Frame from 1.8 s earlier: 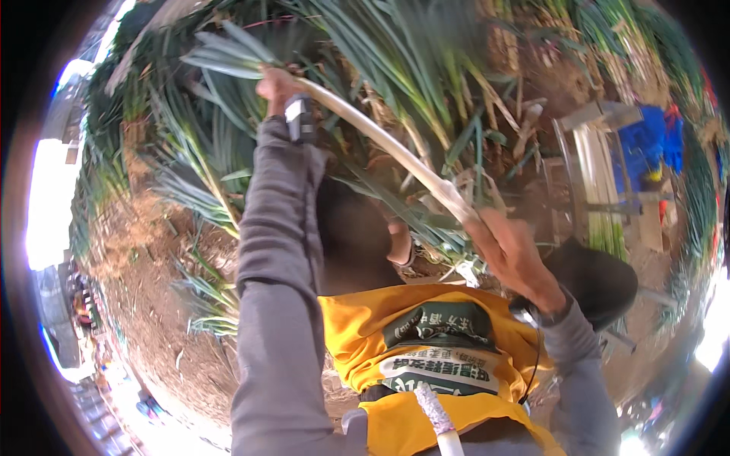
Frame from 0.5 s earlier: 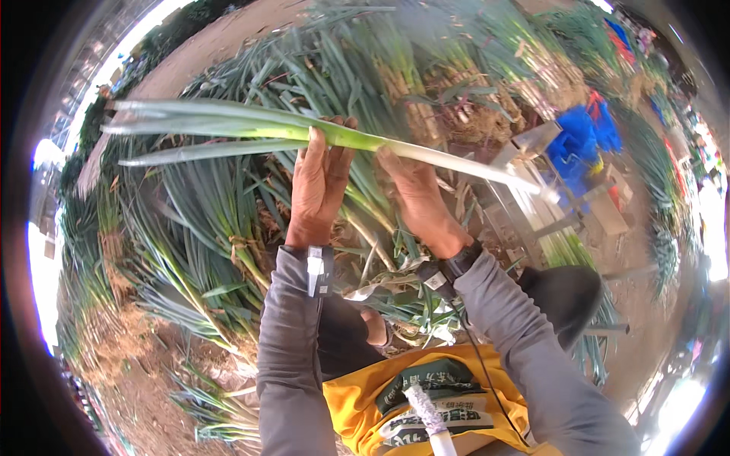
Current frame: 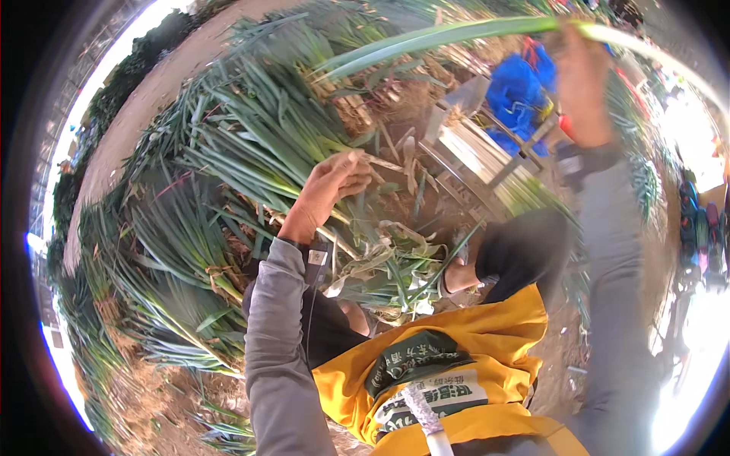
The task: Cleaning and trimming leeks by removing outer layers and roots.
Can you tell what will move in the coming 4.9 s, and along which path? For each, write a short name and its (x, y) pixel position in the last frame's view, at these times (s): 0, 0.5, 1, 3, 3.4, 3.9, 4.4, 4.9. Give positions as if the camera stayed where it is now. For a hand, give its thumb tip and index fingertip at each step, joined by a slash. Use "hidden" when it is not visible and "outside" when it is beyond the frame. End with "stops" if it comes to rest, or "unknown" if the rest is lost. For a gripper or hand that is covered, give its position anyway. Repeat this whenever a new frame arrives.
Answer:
leek with long white stalk: (559, 25) (577, 148) (530, 172) hidden hidden hidden hidden hidden
leek with long white stalk: hidden (333, 148) (333, 148) (335, 161) (326, 152) (317, 176) (248, 175) (294, 160)
left hand: (351, 155)/(362, 153) (435, 165)/(432, 159) (489, 147)/(487, 143) (370, 248)/(373, 222) (315, 180)/(324, 183) (298, 150)/(304, 144) (220, 156)/(228, 148) (273, 151)/(284, 145)
right hand: (553, 38)/(556, 21) (588, 153)/(591, 151) (536, 181)/(533, 173) (367, 174)/(371, 168) (356, 178)/(362, 177) (346, 202)/(347, 187) (321, 237)/(318, 223) (302, 184)/(300, 156)

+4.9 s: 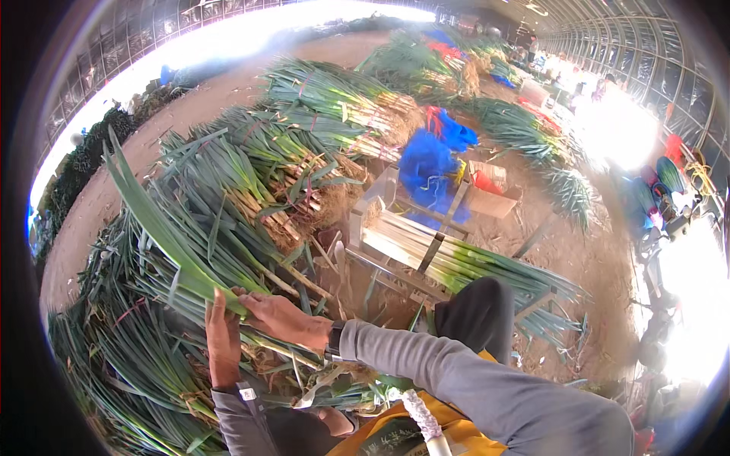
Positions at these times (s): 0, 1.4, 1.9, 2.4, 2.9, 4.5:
leek with long white stalk: (234, 301) (204, 315) (199, 324) (208, 334) (195, 340) (172, 361)
left hand: (214, 296)/(222, 288) (184, 293)/(175, 283) (183, 301)/(182, 286) (193, 302)/(185, 295) (160, 297)/(156, 288) (119, 342)/(134, 334)
right hand: (246, 324)/(238, 299) (385, 361)/(382, 354) (232, 331)/(231, 323) (240, 332)/(237, 321) (298, 364)/(292, 358) (318, 357)/(315, 354)

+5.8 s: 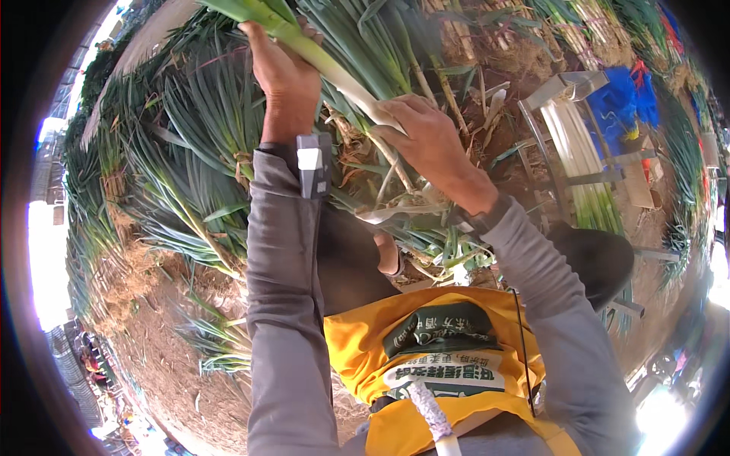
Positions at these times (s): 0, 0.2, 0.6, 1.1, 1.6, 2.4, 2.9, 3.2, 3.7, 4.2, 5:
leek with long white stalk: (314, 55) (325, 49) (342, 48) (340, 65) (267, 73) (267, 82) (290, 91) (306, 88) (335, 28) (621, 49) (620, 191)
left hand: (248, 22)/(280, 14) (269, 19)/(295, 12) (295, 7)/(308, 3) (294, 12)/(290, 6) (224, 31)/(229, 27) (214, 83)/(212, 74) (228, 83)/(245, 80) (243, 79)/(254, 79) (266, 29)/(280, 24) (433, 37)/(445, 36) (587, 147)/(586, 136)
right hand: (385, 130)/(388, 109) (389, 121)/(393, 111) (398, 111)/(401, 102) (414, 110)/(419, 108) (473, 181)/(474, 163) (426, 186)/(429, 170) (491, 219)/(491, 226) (566, 284)/(574, 274) (428, 161)/(429, 134) (617, 60)/(612, 49) (623, 199)/(623, 196)

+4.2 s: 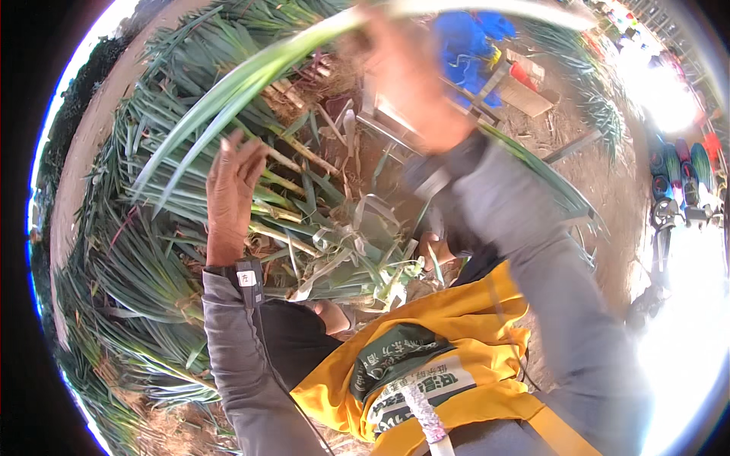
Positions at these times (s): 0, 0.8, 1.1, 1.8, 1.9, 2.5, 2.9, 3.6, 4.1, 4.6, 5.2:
leek with long white stalk: (354, 17) (504, 120) (492, 125) hidden hidden hidden hidden hidden hidden hidden hidden
leek with long white stalk: (285, 137) (285, 137) (285, 137) (285, 137) (285, 137) (285, 137) (296, 141) (234, 152) (207, 194) (204, 203) (199, 214)
left hand: (219, 148)/(237, 130) (443, 108)/(438, 99) (436, 101)/(436, 93) (446, 111)/(439, 100) (434, 117)/(426, 103) (227, 178)/(241, 171) (205, 217)/(218, 209) (198, 176)/(212, 175) (166, 190)/(182, 174) (150, 198)/(168, 172) (143, 204)/(150, 193)
right hand: (354, 34)/(348, 27) (512, 124)/(511, 121) (495, 128)/(492, 125) (500, 132)/(494, 126) (501, 133)/(495, 125) (323, 137)/(322, 131) (322, 169)/(328, 164) (296, 220)/(289, 204) (247, 230)/(249, 215) (188, 220)/(189, 196) (241, 254)/(245, 237)

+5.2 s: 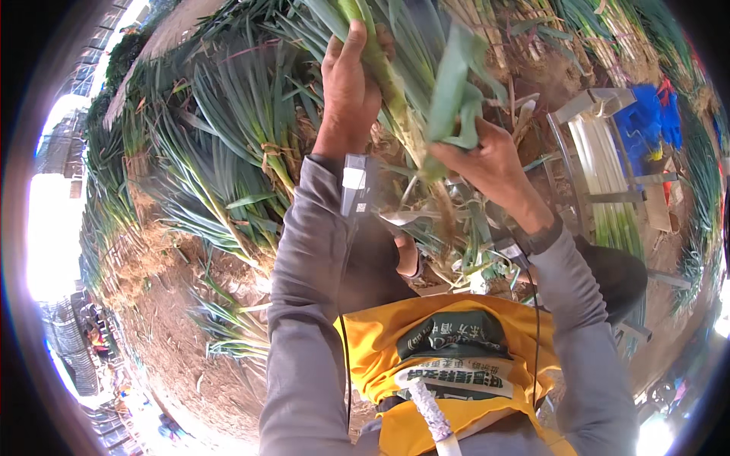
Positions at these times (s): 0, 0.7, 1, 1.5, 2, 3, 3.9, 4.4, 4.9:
leek with long white stalk: (386, 80) (415, 69) (422, 86) (419, 83) (385, 73) (404, 64) (402, 73) (367, 75) (347, 78)
left hand: (357, 24)/(366, 22) (415, 42)/(399, 13) (426, 48)/(407, 16) (419, 42)/(400, 16) (375, 18)/outside (382, 22)/(380, 11) (399, 32)/(390, 15) (338, 11)/outside (315, 25)/(292, 15)
right hand: (435, 148)/(436, 135) (417, 101)/(421, 86) (442, 146)/(443, 137) (438, 125)/(435, 114) (504, 238)/(504, 235) (432, 146)/(433, 144) (420, 108)/(420, 98) (463, 230)/(467, 226) (479, 236)/(482, 232)

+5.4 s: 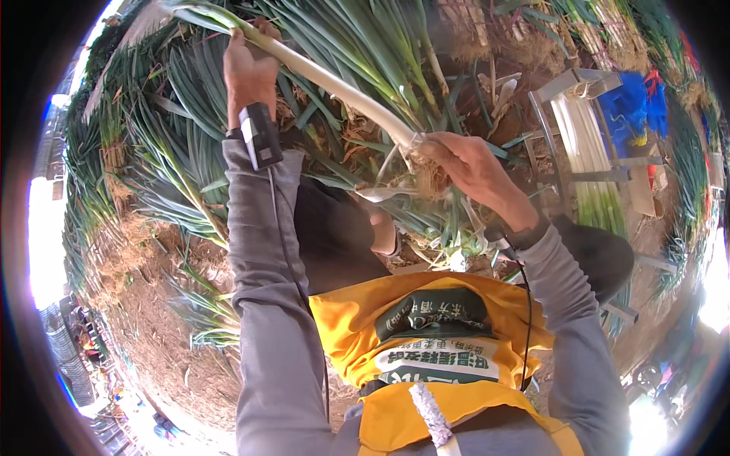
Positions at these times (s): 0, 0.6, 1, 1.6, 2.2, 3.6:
leek with long white stalk: (279, 51) (283, 48) (294, 51) (315, 63) (316, 39) (330, 22)
left hand: (233, 31)/(249, 25) (230, 37)/(251, 27) (221, 45)/(244, 36) (272, 33)/(295, 32) (248, 22)/(255, 23) (296, 7)/(304, 4)
right hand: (427, 155)/(422, 147) (503, 196)/(501, 188) (443, 138)/(449, 112) (463, 205)/(454, 223) (527, 192)/(519, 184) (439, 105)/(441, 75)

